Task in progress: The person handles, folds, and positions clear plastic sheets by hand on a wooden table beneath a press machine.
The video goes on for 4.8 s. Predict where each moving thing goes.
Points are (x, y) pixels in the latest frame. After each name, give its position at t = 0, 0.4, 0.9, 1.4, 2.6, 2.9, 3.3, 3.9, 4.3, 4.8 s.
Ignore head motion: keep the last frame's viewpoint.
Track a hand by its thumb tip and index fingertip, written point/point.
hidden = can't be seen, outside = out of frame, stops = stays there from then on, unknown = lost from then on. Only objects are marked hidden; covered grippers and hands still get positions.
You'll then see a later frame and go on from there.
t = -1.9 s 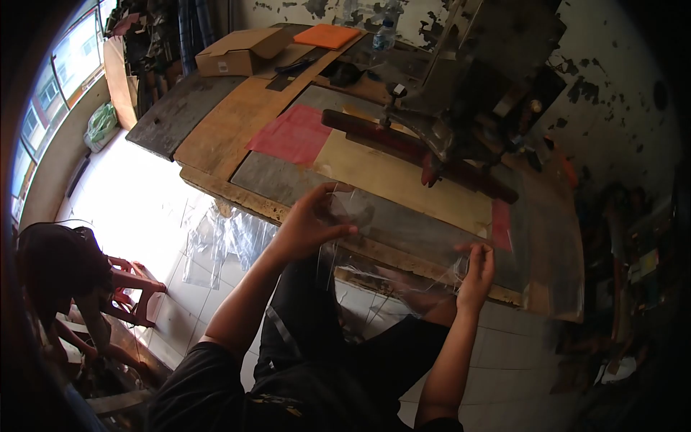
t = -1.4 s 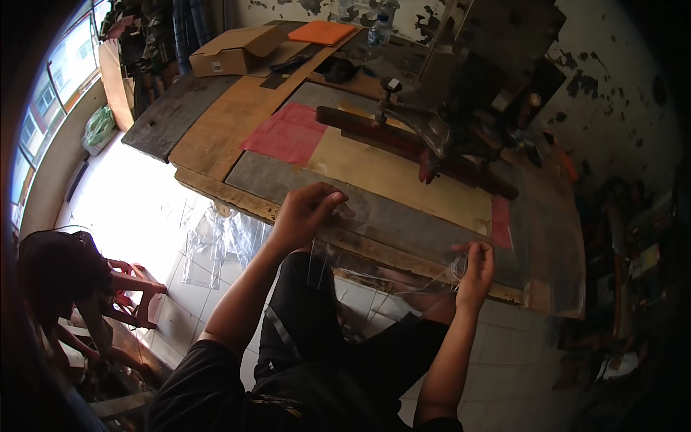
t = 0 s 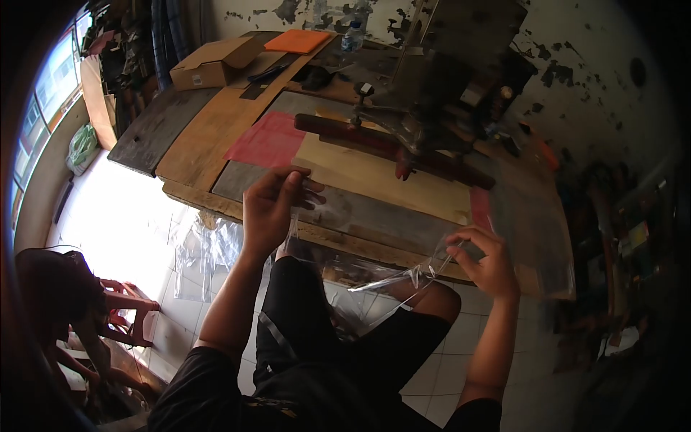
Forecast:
clear plastic sheet: (365, 257) (375, 265) (379, 258) (379, 257) (367, 263) (367, 265) (367, 260) (370, 249) (380, 270) (376, 268)
left hand: (296, 174)/(307, 170) (304, 180)/(311, 179) (316, 187)/(324, 174) (312, 178)/(321, 173) (276, 164)/(283, 159) (274, 165)/(282, 160) (272, 166)/(281, 160) (293, 173)/(297, 169) (312, 229)/(310, 227) (308, 241)/(309, 243)
right hand: (449, 252)/(453, 241) (469, 239)/(466, 238) (477, 235)/(471, 234) (479, 235)/(473, 235) (483, 225)/(477, 223) (482, 224)/(476, 216) (478, 224)/(478, 206) (465, 235)/(462, 235) (458, 261)/(455, 257) (450, 270)/(450, 263)

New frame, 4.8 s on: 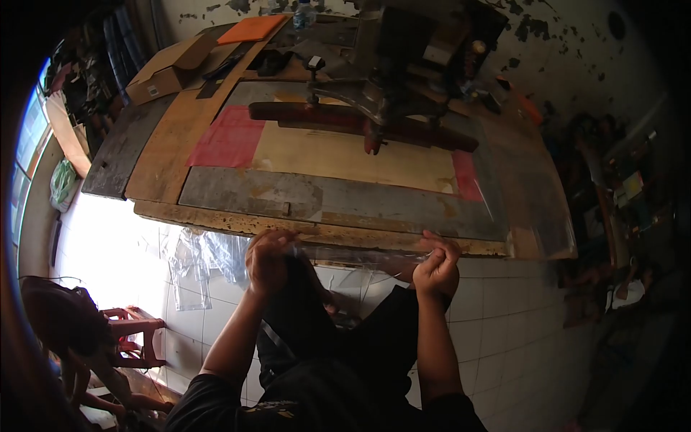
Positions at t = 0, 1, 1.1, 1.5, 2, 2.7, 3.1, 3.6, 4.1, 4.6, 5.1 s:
clear plastic sheet: (356, 257) (366, 250) (366, 250) (364, 247) (362, 246) (359, 212) (357, 211) (366, 201) (368, 194) (362, 197) (362, 198)
left hand: (279, 239)/(279, 241) (267, 181)/(273, 184) (267, 182)/(274, 182) (278, 177)/(286, 170) (298, 163)/(293, 167) (300, 147)/(298, 143) (298, 146)/(297, 144) (305, 143)/(308, 138) stops
right hand: (439, 246)/(438, 239) (487, 200)/(472, 206) (489, 197)/(473, 204) (482, 190)/(468, 198) (450, 175)/(447, 181) (433, 161)/(432, 159) (413, 177)/(421, 161) (421, 170)/(428, 153) stops

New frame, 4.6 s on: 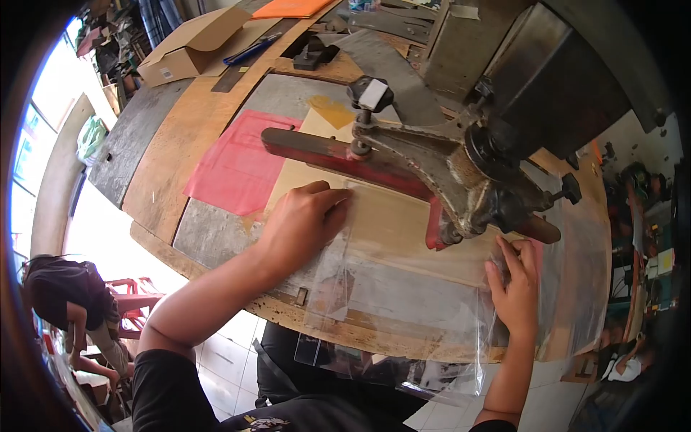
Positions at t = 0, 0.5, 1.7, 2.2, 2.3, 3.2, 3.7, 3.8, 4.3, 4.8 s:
clear plastic sheet: (404, 298) (404, 300) (404, 295) (405, 296) (405, 296) (404, 311) (389, 368) (393, 373) (427, 428) (425, 427)
left hand: (342, 206)/(348, 194) (343, 207)/(347, 198) (342, 208)/(343, 197) (343, 208)/(340, 196) (342, 208)/(339, 198) (343, 219)/(344, 193) (289, 300)/(273, 271) (287, 304)/(277, 266) outside/(293, 409) outside/(286, 404)
right hand: (491, 266)/(501, 238) (489, 267)/(502, 237) (488, 268)/(503, 236) (488, 267)/(504, 237) (488, 267)/(503, 237) (502, 262)/(507, 255) (515, 307)/(504, 302) (531, 325)/(518, 319) (594, 373)/(586, 360) (597, 376)/(592, 359)

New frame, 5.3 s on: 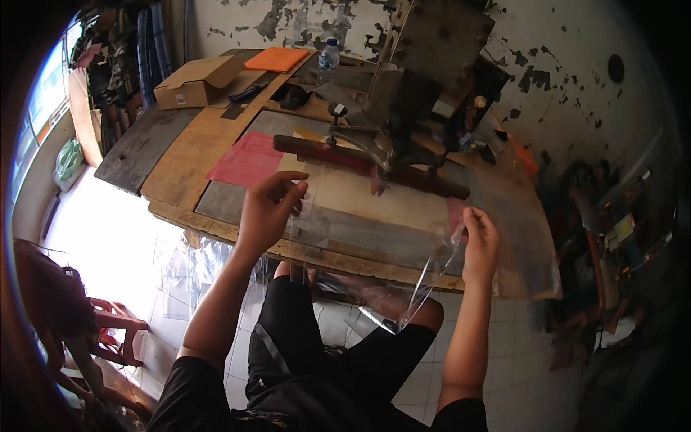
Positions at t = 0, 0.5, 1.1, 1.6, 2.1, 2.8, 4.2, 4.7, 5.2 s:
clear plastic sheet: (373, 246) (365, 258) (364, 240) (367, 235) (370, 233) (364, 234) (366, 240) (367, 248) (368, 250)
left hand: (304, 188)/(304, 179) (315, 185)/(314, 180) (317, 181)/(318, 178) (318, 180)/(320, 177) (320, 180)/(322, 176) (319, 177)/(319, 175) (319, 178)/(319, 177) (311, 195)/(311, 187) (320, 190)/(312, 183)
right hand: (470, 209)/(463, 209) (425, 203)/(427, 205) (424, 203)/(424, 202) (426, 205)/(424, 198) (427, 205)/(424, 196) (427, 203)/(424, 196) (428, 202)/(427, 198) (433, 219)/(432, 210) (432, 219)/(433, 207)

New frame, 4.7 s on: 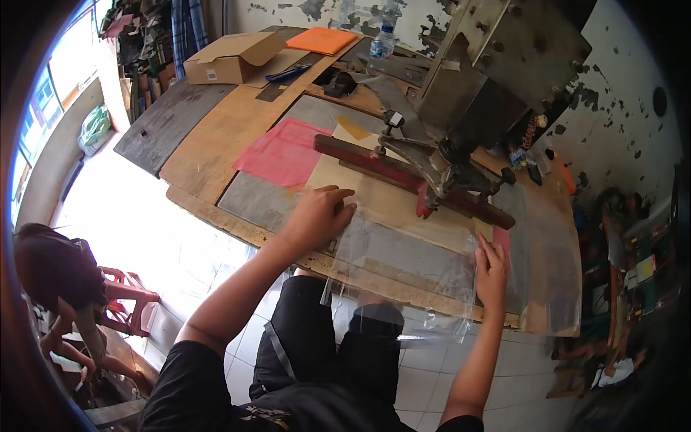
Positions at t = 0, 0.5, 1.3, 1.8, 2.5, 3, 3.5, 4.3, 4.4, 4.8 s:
left hand: (353, 206)/(353, 196) (363, 201)/(354, 190) (359, 195)/(352, 189) (365, 182)/(356, 187) (363, 182)/(354, 189) (363, 183)/(354, 190) (362, 182)/(353, 184) (321, 228)/(322, 219) (320, 230)/(321, 221) (321, 232)/(322, 225)
right hand: (479, 248)/(478, 237) (479, 249)/(481, 234) (473, 243)/(477, 228) (471, 242)/(475, 226) (469, 243)/(473, 224) (469, 243)/(474, 225) (469, 244)/(475, 227) (486, 275)/(485, 268) stops

